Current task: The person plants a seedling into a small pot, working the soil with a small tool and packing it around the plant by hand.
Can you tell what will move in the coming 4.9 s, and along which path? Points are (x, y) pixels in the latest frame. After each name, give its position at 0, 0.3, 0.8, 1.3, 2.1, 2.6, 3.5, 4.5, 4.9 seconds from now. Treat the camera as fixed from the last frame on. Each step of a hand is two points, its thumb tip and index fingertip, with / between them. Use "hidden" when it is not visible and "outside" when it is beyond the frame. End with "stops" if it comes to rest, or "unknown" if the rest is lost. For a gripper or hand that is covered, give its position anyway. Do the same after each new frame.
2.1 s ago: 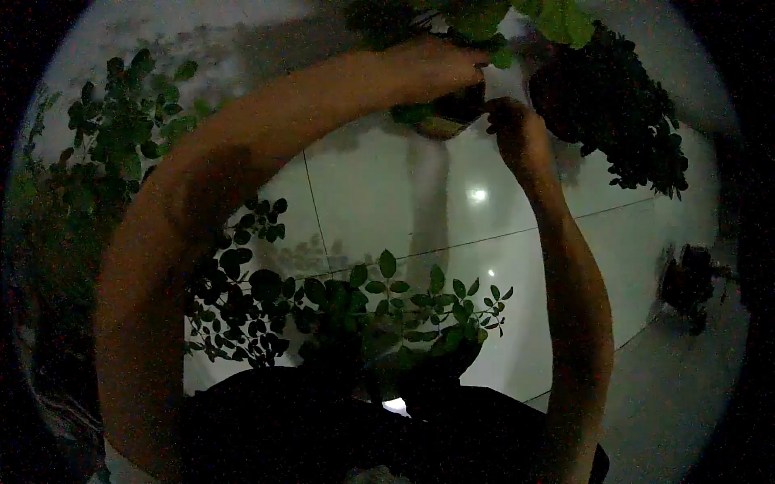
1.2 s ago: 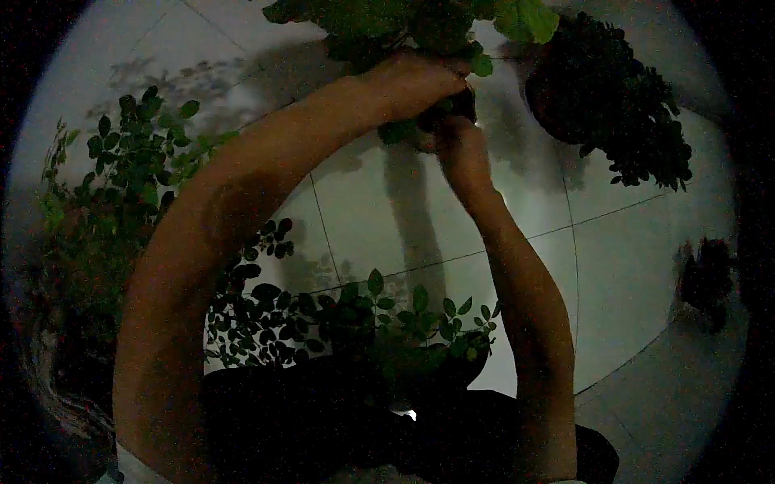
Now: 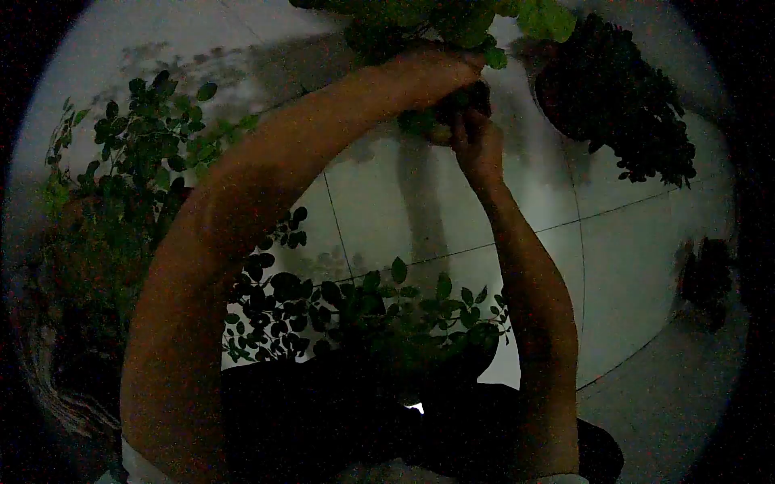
small slim metal digging tool: hidden hidden hidden hidden (471, 107) (476, 113) (483, 123) stops
broad-leaved green plant: (426, 19) (431, 25) (434, 26) (426, 16) (440, 32) (425, 32) (411, 40) (401, 42) (401, 45)
left hand: (460, 93)/(473, 82) (469, 87)/(477, 79) (463, 96)/(472, 86) (456, 80)/(471, 68) (467, 90)/(478, 83) (468, 85)/(478, 78) (471, 91)/(480, 85) (447, 53)/(470, 63) (480, 96)/(479, 94)
right hand: (456, 116)/(456, 117) (451, 124)/(446, 119) (469, 126)/(465, 117) (453, 115)/(442, 107) (459, 107)/(463, 106) (457, 132)/(453, 126) (478, 124)/(478, 130) (480, 140)/(483, 140) (489, 149)/(484, 133)

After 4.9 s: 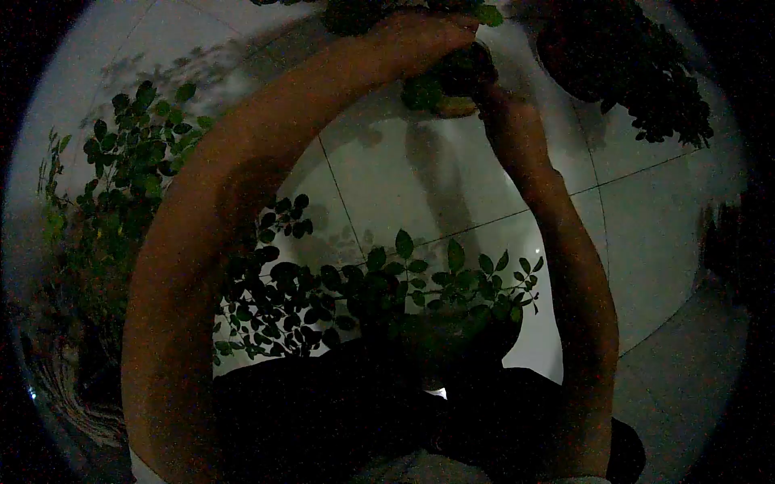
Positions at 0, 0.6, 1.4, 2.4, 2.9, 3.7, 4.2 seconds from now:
small slim metal digging tool: (480, 82) (473, 103) (479, 114) (489, 120) (490, 102) (496, 99) (506, 93)
broad-leaved green plant: (369, 10) (360, 11) (353, 15) (356, 28) (354, 29) hidden hidden
right hand: (492, 107)/(483, 90) (497, 136)/(466, 98) (473, 108)/(463, 116) (500, 133)/(492, 139) (494, 106)/(491, 98) (496, 105)/(495, 102) (508, 96)/(508, 93)

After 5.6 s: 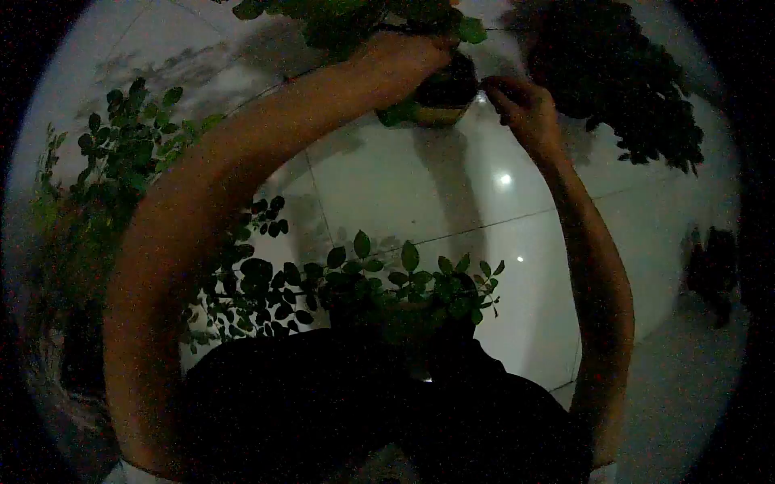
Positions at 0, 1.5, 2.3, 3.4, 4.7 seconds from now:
small slim metal digging tool: (480, 85) (459, 119) (492, 145) (490, 134) (473, 134)
broad-leaved green plant: (351, 17) (359, 57) (428, 62) hidden (339, 25)
left hand: (433, 63)/(442, 53) (431, 102)/(434, 95) (472, 119)/(480, 110) (471, 114)/(470, 108) (430, 99)/(443, 88)
right hand: (488, 87)/(485, 80) (472, 125)/(465, 108) (453, 169)/(459, 168) (496, 111)/(497, 102) (481, 141)/(483, 134)

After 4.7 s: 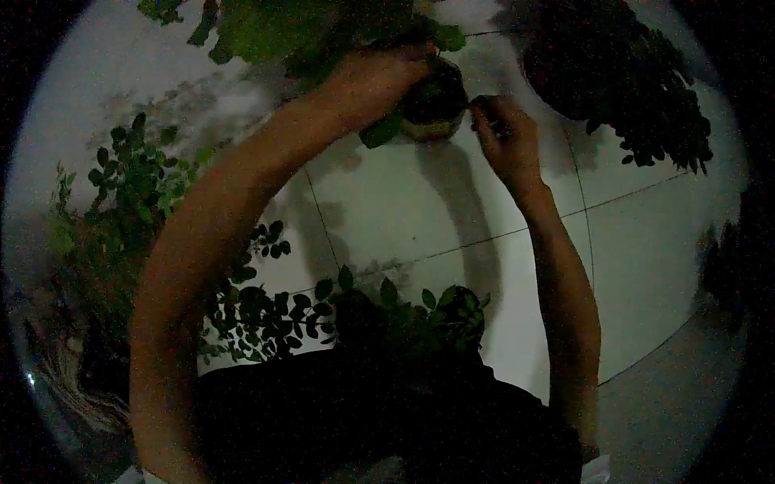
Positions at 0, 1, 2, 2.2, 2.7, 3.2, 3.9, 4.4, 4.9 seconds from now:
small slim metal digging tool: (469, 105) (455, 45) (446, 54) (459, 54) (453, 58) (450, 61) (453, 56) (455, 53) (445, 53)
broad-leaved green plant: (297, 27) outside outside outside outside stops
left hand: (412, 79)/(424, 65) (380, 88)/(396, 74) (400, 81)/(415, 68) (392, 85)/(414, 68) (388, 86)/(410, 72) (388, 83)/(404, 72) stops
right hand: (479, 111)/(479, 105) (453, 44)/(452, 38) (445, 53)/(449, 54) (462, 53)/(463, 52) (455, 58)/(455, 61) (451, 65)/(449, 60) (454, 69)/(450, 62) (458, 63)/(455, 54) (440, 62)/(441, 56)

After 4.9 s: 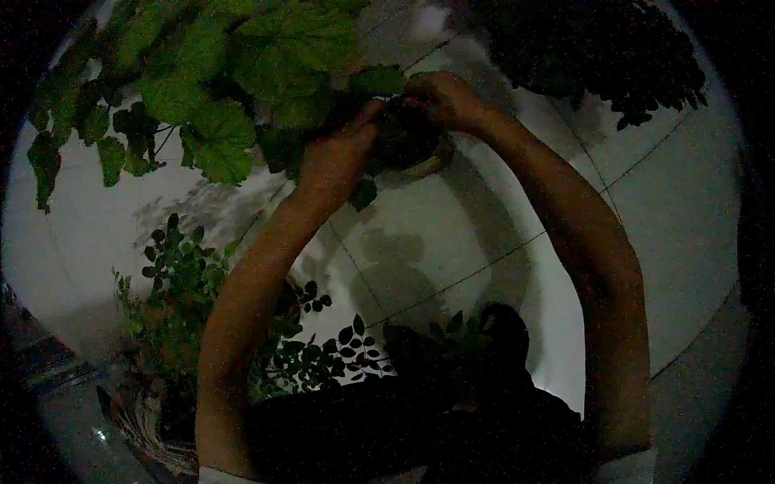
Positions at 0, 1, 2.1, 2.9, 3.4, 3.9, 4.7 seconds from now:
small slim metal digging tool: (406, 96) (406, 96) (416, 103) (431, 103) (429, 101) (429, 104) (438, 122)
right hand: (407, 104)/(408, 96) (411, 109)/(408, 100) (422, 112)/(419, 102) (435, 112)/(431, 102) (435, 110)/(433, 101) (439, 106)/(440, 101) (451, 136)/(439, 125)

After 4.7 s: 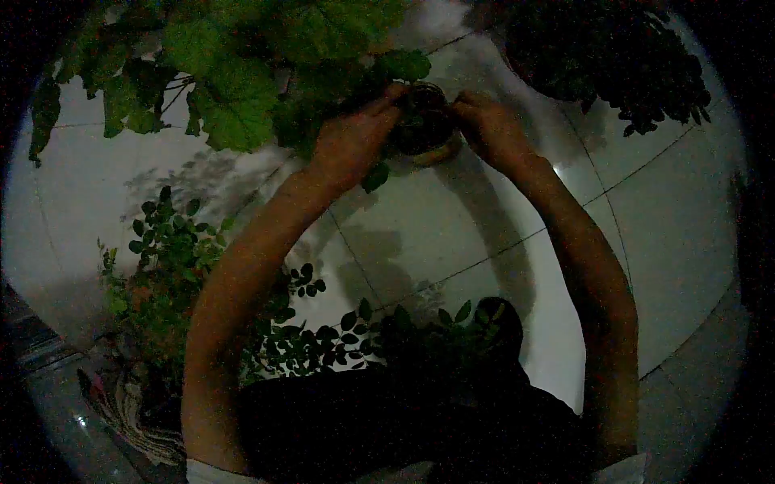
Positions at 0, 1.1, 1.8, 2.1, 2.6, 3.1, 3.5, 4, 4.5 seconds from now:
small slim metal digging tool: (449, 108) hidden (443, 116) (445, 115) (450, 116) (446, 121) (442, 126) (438, 133) (450, 138)
broad-leaved green plant: (276, 54) (267, 58) (277, 56) (275, 52) (277, 52) (277, 52) (277, 56) (274, 69) (311, 80)
left hand: (381, 131)/(392, 118) (370, 133)/(381, 120) (379, 133)/(389, 120) (382, 127)/(392, 115) (385, 131)/(395, 116) (386, 130)/(396, 115) (383, 132)/(396, 116) (384, 127)/(403, 103) (396, 212)/(412, 197)
right hand: (461, 122)/(449, 110) (443, 108)/(436, 99) (454, 128)/(451, 120) (456, 134)/(449, 120) (458, 138)/(449, 121) (458, 139)/(448, 126) (461, 129)/(453, 118) (446, 141)/(443, 136) (448, 172)/(440, 156)

